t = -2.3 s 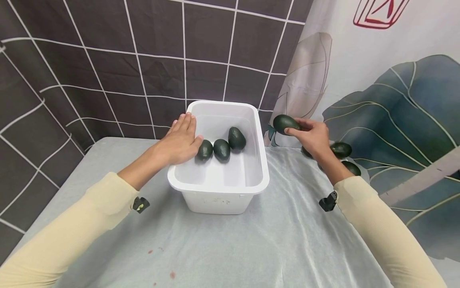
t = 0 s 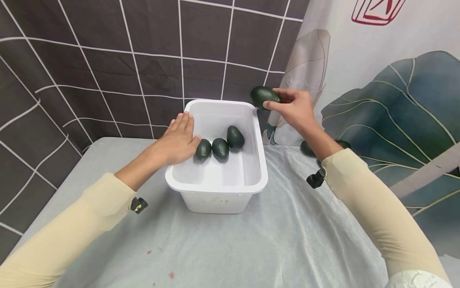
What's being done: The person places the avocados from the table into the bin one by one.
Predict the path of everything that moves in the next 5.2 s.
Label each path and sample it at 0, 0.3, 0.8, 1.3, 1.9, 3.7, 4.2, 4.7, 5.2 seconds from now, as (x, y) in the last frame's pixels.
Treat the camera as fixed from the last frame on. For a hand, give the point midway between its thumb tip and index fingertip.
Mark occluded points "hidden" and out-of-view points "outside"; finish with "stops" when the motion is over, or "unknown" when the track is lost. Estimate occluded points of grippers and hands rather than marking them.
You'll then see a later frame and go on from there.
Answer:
dark green avocado: (264, 98) (260, 96) (253, 94) (244, 96) (232, 102) (209, 132) stops
right hand: (272, 96) (267, 95) (260, 93) (250, 93) (239, 98) (241, 101) (248, 107) (256, 109) (267, 112)

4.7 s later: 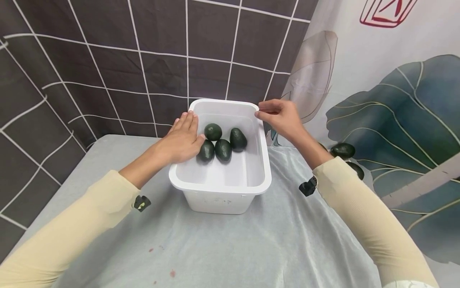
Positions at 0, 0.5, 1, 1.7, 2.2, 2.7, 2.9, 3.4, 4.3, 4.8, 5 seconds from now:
right hand: (261, 109) (272, 113) (274, 120) (281, 128) (285, 135) (291, 140) (294, 140) (301, 140) (313, 145) (320, 147) (323, 148)

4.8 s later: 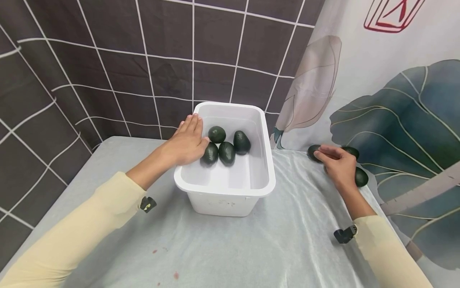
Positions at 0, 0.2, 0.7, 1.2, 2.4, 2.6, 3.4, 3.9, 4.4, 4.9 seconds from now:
dark green avocado: (337, 170) (337, 170) (337, 170) (337, 170) (335, 168) (335, 167) (334, 165) (337, 162) (337, 157) (334, 153)
right hand: (323, 150) (326, 151) (335, 153) (343, 156) (346, 162) (344, 164) (341, 162) (344, 157) (346, 153) (342, 149)

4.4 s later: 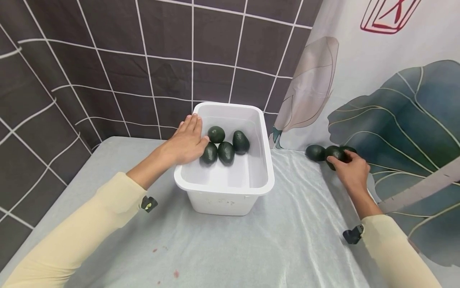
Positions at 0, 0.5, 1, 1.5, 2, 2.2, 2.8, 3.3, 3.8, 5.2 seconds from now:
dark green avocado: (335, 155) (331, 152) (326, 146) (323, 141) (317, 137) (314, 136) (310, 132) (308, 130) (304, 128) (294, 120)
right hand: (344, 152) (340, 148) (334, 142) (331, 137) (325, 133) (321, 132) (316, 129) (314, 127) (310, 125) (300, 116)

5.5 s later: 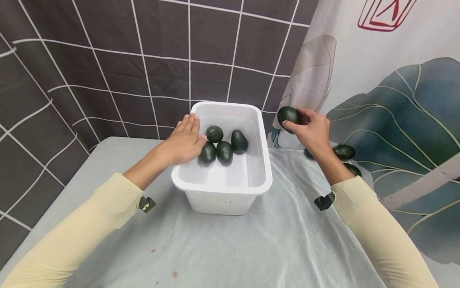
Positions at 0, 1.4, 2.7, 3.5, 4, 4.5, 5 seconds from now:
dark green avocado: (289, 118) (276, 111) (257, 111) (248, 119) (214, 179) stops
right hand: (295, 115) (280, 108) (262, 109) (250, 117) (250, 117) (253, 116) (259, 117)

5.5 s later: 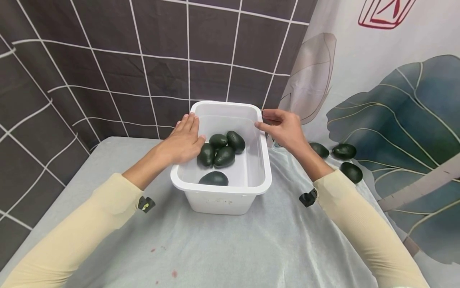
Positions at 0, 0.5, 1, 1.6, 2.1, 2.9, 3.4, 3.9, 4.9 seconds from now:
right hand: (263, 117) (268, 119) (274, 122) (281, 127) (286, 132) (289, 138) (291, 140) (297, 141) (308, 143)

